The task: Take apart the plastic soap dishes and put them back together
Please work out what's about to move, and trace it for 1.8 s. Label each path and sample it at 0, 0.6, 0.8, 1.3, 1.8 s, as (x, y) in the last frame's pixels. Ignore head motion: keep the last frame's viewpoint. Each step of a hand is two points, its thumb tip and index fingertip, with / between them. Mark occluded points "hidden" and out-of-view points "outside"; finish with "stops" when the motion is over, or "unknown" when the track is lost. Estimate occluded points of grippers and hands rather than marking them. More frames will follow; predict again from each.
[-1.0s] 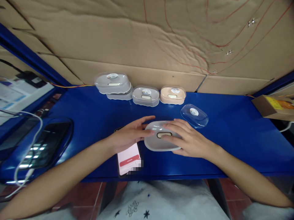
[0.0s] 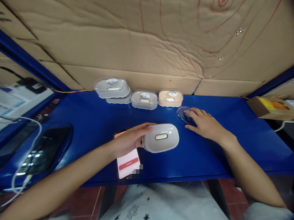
clear soap dish lid: (187, 116) (180, 117) (164, 132) (161, 140) (163, 136)
grey slotted soap tray: (161, 137) (161, 138) (160, 140) (159, 144) (161, 140)
left hand: (156, 128)/(160, 126) (155, 127)/(160, 127) (153, 120)/(161, 128) (154, 125)/(159, 127) (156, 122)/(161, 123)
right hand: (186, 125)/(185, 112) (180, 126)/(178, 112) (171, 145)/(164, 131) (168, 153)/(158, 139) (169, 149)/(159, 133)

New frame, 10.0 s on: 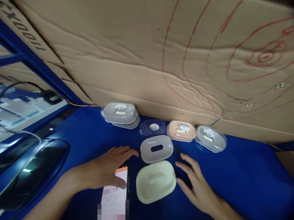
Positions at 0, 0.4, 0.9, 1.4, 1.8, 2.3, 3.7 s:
cream soap dish base: (156, 182) (156, 182) (158, 180) (156, 174) (146, 181) stops
clear soap dish lid: (182, 129) (182, 129) (184, 140) (186, 147) (173, 176) (188, 144) (179, 131)
peach slotted soap tray: (181, 132) (181, 132) (183, 142) (185, 149) (171, 179) (169, 179) (170, 181)
cream soap dish base: (181, 131) (181, 131) (184, 141) (186, 147) (172, 173) (169, 175) (171, 176)
left hand: (123, 179)/(139, 159) (151, 179)/(152, 173) (145, 202)/(159, 173) (155, 188)/(156, 148) (159, 210)/(159, 156) (154, 208)/(159, 152) (155, 207)/(161, 156)
right hand: (180, 178)/(175, 164) (183, 154)/(183, 141) (183, 151)/(186, 138) (186, 165)/(193, 146) (181, 208)/(179, 176) (187, 160)/(193, 141) (175, 205)/(175, 167)

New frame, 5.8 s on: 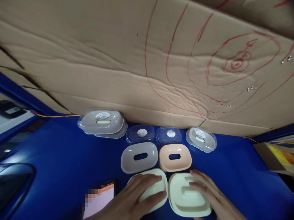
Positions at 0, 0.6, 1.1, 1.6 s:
clear soap dish lid: (202, 138) (200, 137) (174, 185) (177, 172)
grey slotted soap tray: (201, 142) (200, 141) (173, 191) (158, 186)
cream soap dish base: (200, 140) (200, 140) (185, 158) (158, 188)
cream soap dish base: (148, 189) (140, 188) (134, 186) (134, 186)
right hand: (202, 211)/(187, 185) (198, 146)/(203, 130) (177, 203)/(178, 165) (184, 176)/(177, 158)

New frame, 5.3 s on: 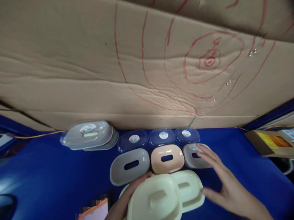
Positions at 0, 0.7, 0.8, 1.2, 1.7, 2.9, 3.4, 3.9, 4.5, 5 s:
cream soap dish base: (155, 200) (200, 190) (206, 189) (224, 185) (218, 186) (228, 185) stops
grey slotted soap tray: (130, 166) (130, 166) (130, 166) (130, 166) (130, 167) (139, 199) (141, 201) (145, 202) (152, 204) (152, 198)
cream soap dish base: (125, 194) (125, 194) (125, 194) (125, 194) (125, 194) (125, 194) (125, 194) (125, 194) (125, 194) (136, 197)
left hand: (154, 202)/(155, 170) outside/(154, 185) (142, 219)/(154, 183) (141, 215)/(154, 187) (136, 189)/(137, 165) outside/(139, 186) outside/(141, 188) outside/(149, 191) outside/(159, 202) (149, 217)/(158, 202)

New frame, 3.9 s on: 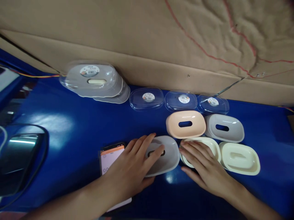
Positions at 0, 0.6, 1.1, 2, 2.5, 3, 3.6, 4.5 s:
clear soap dish lid: (147, 98) (147, 98) (147, 98) (147, 98) (147, 98) (147, 102) (153, 143) (156, 144)
grey slotted soap tray: (158, 155) (165, 159) (166, 155) (169, 157) (152, 141) (152, 149) (152, 149) (155, 148)
cream soap dish base: (157, 153) (157, 153) (161, 155) (168, 157) (152, 140) (144, 104) stops
left hand: (149, 169)/(162, 148) (159, 167)/(171, 158) (161, 166)/(170, 157) (159, 173)/(161, 171) (155, 161)/(153, 148) (148, 112)/(148, 96) (147, 154)/(153, 137) (151, 157)/(156, 139)
right hand: (184, 165)/(178, 150) (184, 173)/(172, 168) (183, 172)/(174, 166) (193, 175)/(179, 173) (189, 169)/(172, 166) (187, 169)/(175, 161) (188, 167)/(177, 160) (188, 164)/(177, 157)

